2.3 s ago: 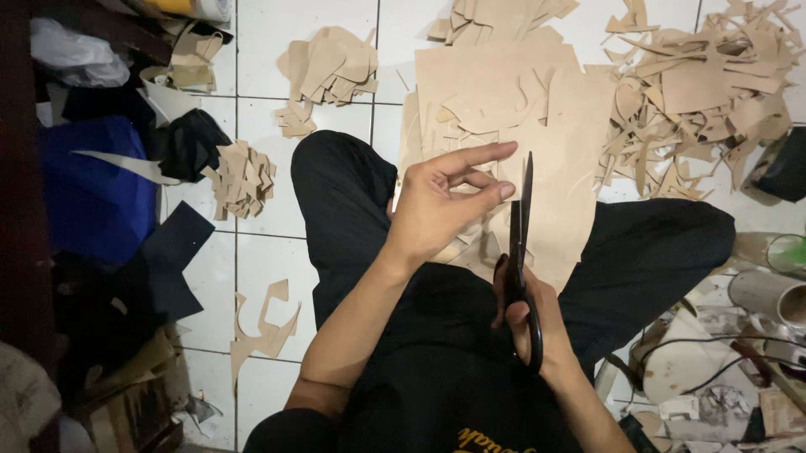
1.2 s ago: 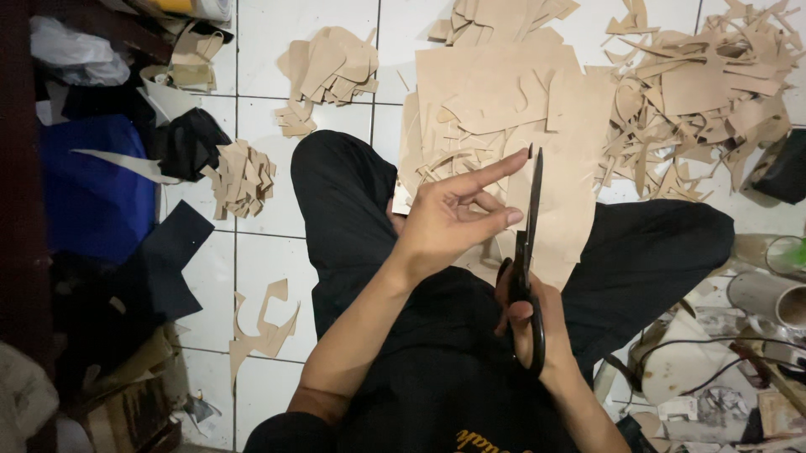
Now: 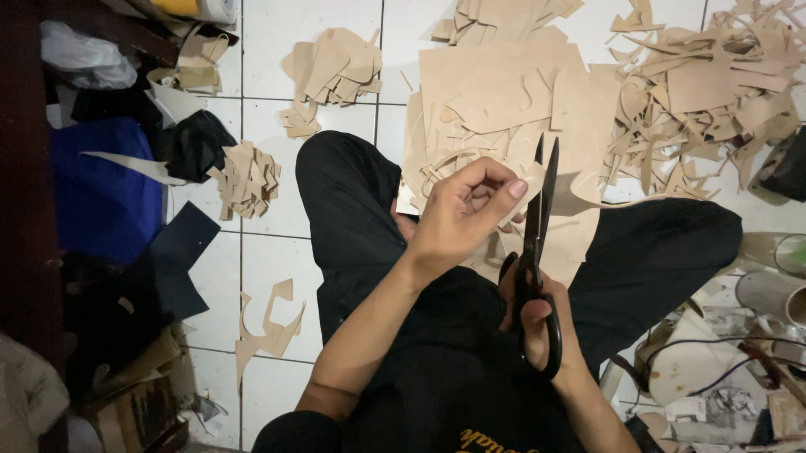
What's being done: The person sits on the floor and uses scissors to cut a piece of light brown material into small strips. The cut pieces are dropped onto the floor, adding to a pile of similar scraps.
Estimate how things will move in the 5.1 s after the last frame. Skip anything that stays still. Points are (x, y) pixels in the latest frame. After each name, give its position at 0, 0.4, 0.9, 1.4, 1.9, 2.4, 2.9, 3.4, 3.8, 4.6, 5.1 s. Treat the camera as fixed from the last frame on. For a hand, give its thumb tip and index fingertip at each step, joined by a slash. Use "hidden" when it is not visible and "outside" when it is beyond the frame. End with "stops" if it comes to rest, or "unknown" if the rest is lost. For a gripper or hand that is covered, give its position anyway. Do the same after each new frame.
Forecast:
large black scissors: (534, 252) (534, 256) (533, 260) (538, 263) (533, 266) (530, 263) (526, 263) (526, 262) (529, 254) (561, 242) (592, 254)
small light brown piece of material: (524, 184) (516, 183) (509, 178) (508, 194) (517, 173) (520, 175) (517, 175) (516, 175) (519, 183) hidden hidden
left hand: (520, 186)/(522, 190) (516, 176)/(512, 185) (530, 191)/(524, 187) (531, 201)/(520, 211) (521, 188)/(513, 196) (517, 197)/(502, 167) (515, 190)/(509, 153) (517, 186)/(512, 152) (521, 194)/(518, 165) (291, 127)/(263, 134) (506, 185)/(510, 140)
right hand: (545, 310)/(497, 311) (546, 315)/(511, 332) (541, 320)/(500, 350) (548, 333)/(495, 317) (544, 335)/(504, 340) (531, 332)/(499, 340) (524, 327)/(507, 315) (503, 296)/(509, 309) (509, 283)/(508, 291) (555, 261)/(540, 289) (578, 267)/(560, 296)

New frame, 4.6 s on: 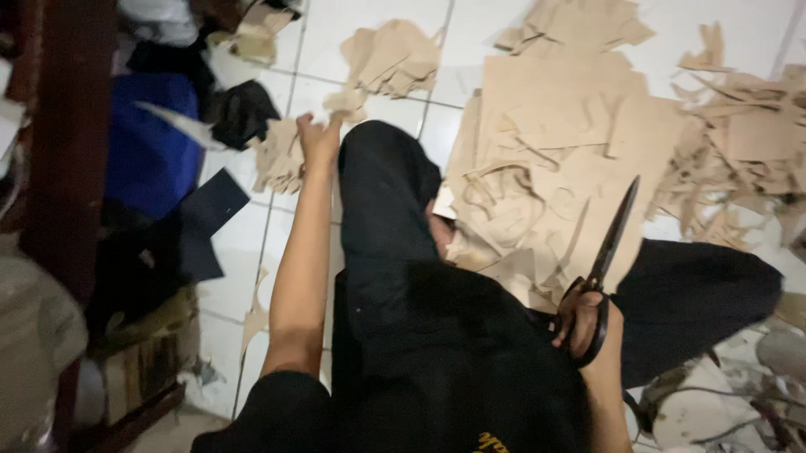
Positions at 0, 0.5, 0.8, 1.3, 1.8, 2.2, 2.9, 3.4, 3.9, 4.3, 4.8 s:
large black scissors: (600, 269) (631, 286) (635, 285) (621, 261) (645, 210) (621, 267) (589, 282) (589, 282) (704, 250) (752, 258) (570, 286)
small light brown piece of material: hidden hidden (524, 180) (544, 205) (572, 257) (573, 197) (605, 202) (604, 198) (573, 280) (602, 247) (589, 180)
left hand: (343, 113)/(312, 115) (552, 203)/(566, 159) (533, 173)/(530, 163) (532, 197)/(533, 188) (571, 270)/(573, 218) (572, 186)/(563, 155) (614, 208)/(608, 172) (603, 202)/(599, 170) (587, 277)/(622, 225) (586, 266)/(605, 237) (578, 198)/(583, 152)
right hand: (591, 287)/(569, 312) (614, 297)/(590, 323) (631, 302)/(588, 328) (613, 276)/(579, 284) (576, 272)/(611, 249) (599, 317)/(568, 279) (583, 354)/(551, 324) (580, 338)/(556, 330) (590, 268)/(619, 263) (636, 234)/(668, 242) (565, 336)/(528, 289)

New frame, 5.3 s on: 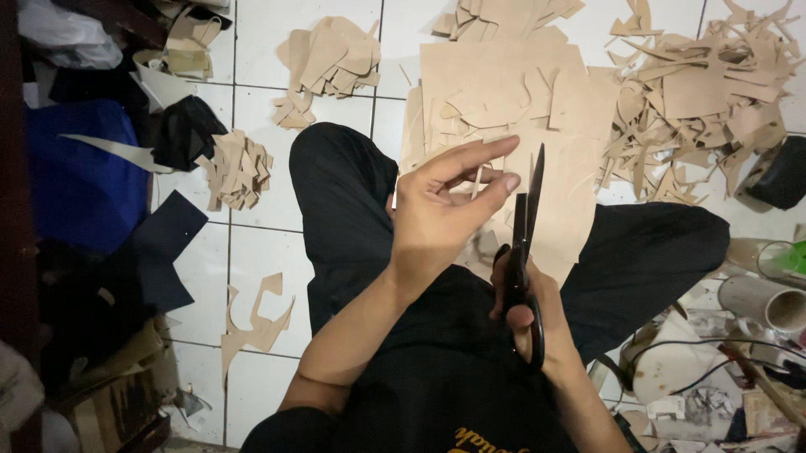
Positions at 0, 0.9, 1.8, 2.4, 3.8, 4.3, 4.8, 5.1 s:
large black scissors: (523, 252) (528, 255) (536, 257) (539, 251) (529, 276) (533, 268) stops
small light brown piece of material: (519, 170) (520, 180) (523, 189) (521, 198) (509, 182) (508, 183) (520, 184) (524, 186)
left hand: (512, 180)/(512, 143) (520, 196)/(521, 151) (511, 205)/(526, 174) (499, 206)/(523, 177) (498, 172)/(492, 103) (512, 197)/(495, 191) (521, 210)/(514, 187) (524, 212)/(514, 178)
right hand: (529, 319)/(494, 289) (524, 316)/(506, 306) (538, 318)/(505, 313) (548, 319)/(510, 314) (534, 323)/(507, 330) (560, 349)/(509, 341) (542, 346)/(502, 332) (544, 347)/(504, 331)

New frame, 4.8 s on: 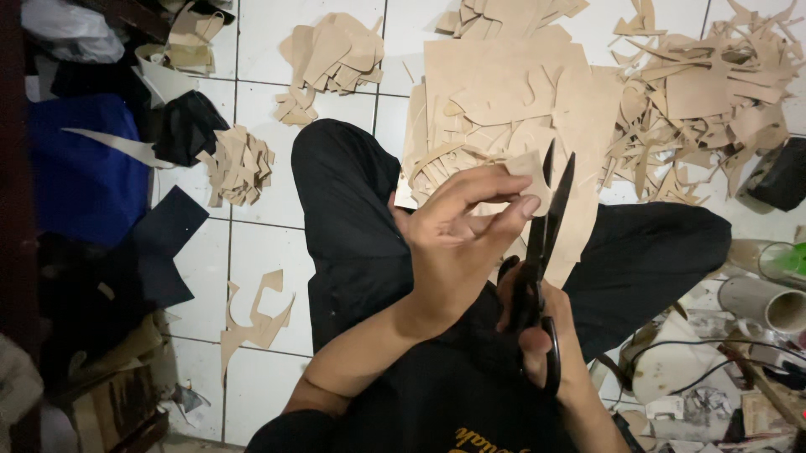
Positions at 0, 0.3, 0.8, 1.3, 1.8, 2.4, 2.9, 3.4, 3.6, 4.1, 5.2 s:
large black scissors: (538, 262) (537, 261) (535, 268) (535, 261) (569, 250) (537, 266) (539, 268) (541, 267) (543, 270) (599, 237) (606, 207)
small light brown piece of material: (528, 180) (531, 183) (532, 178) (528, 182) (502, 182) (516, 187) (523, 193) (522, 193) (523, 193) (511, 170) (312, 136)
left hand: (528, 207)/(522, 184) (531, 209)/(521, 174) (527, 206)/(527, 161) (524, 203)/(522, 161) (512, 187)/(510, 176) (530, 190)/(528, 170) (533, 197)/(530, 182) (534, 197)/(528, 181) (528, 195)/(528, 184) (504, 167)/(520, 158) (311, 144)/(311, 138)
right hand: (549, 343)/(506, 330) (550, 344)/(507, 329) (537, 333)/(514, 317) (530, 322)/(518, 316) (570, 313)/(526, 283) (553, 335)/(511, 303) (543, 328)/(524, 318) (548, 329)/(522, 318) (550, 328)/(534, 323) (578, 269)/(570, 270) (572, 215)/(577, 226)

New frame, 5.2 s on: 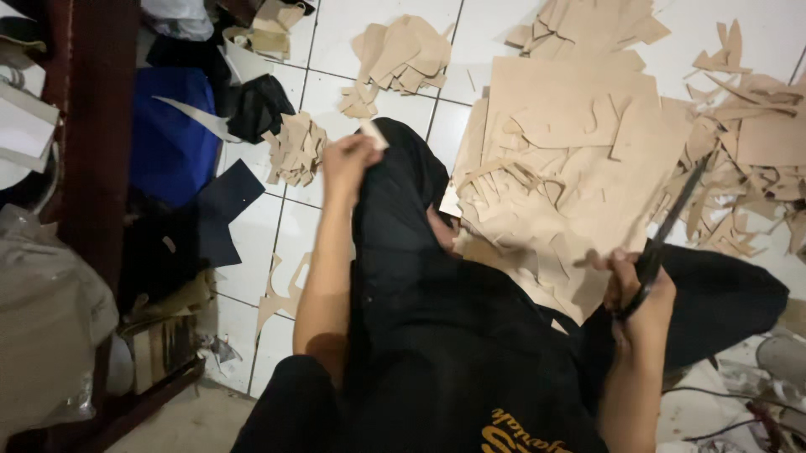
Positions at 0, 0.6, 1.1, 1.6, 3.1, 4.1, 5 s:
large black scissors: (655, 249) (661, 248) (631, 275) (636, 256) (736, 232) (607, 270) (600, 274)
larger light brown piece of material: hidden hidden hidden (567, 170) (604, 185) (577, 159) (577, 168)
left hand: (372, 143)/(373, 137) (346, 119)/(323, 110) (585, 183)/(595, 145) (567, 154)/(553, 146) (590, 183)/(567, 99) (595, 194)/(583, 189) (595, 195)/(580, 193)
right hand: (617, 251)/(620, 263) (624, 257)/(634, 264) (601, 277)/(613, 289) (601, 261)/(618, 267) (664, 207)/(694, 221) (594, 306)/(567, 297) (587, 289)/(562, 302)

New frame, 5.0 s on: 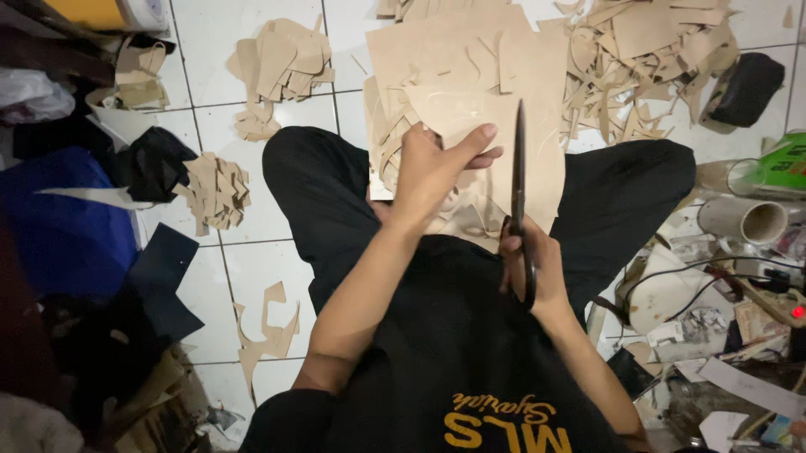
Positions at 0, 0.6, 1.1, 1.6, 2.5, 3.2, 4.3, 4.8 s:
large black scissors: (519, 208) (529, 160) (512, 189) (495, 234) (500, 221) stops
larger light brown piece of material: (463, 116) (469, 177) (455, 143) (466, 111) (485, 144) (484, 145) (492, 162) (480, 149)
left hand: (487, 136)/(477, 138) (413, 186)/(408, 178) (420, 133)/(412, 99) (444, 126)/(441, 90) (477, 156)/(474, 120) (475, 160)/(474, 122) (475, 184)/(480, 146) (481, 172)/(481, 163)
right hand: (510, 226)/(499, 247) (472, 180)/(491, 175) (493, 217)/(499, 196) (493, 287)/(475, 250) (505, 284)/(482, 254) (498, 281)/(488, 264) (505, 274)/(486, 268) (510, 273)/(479, 273)

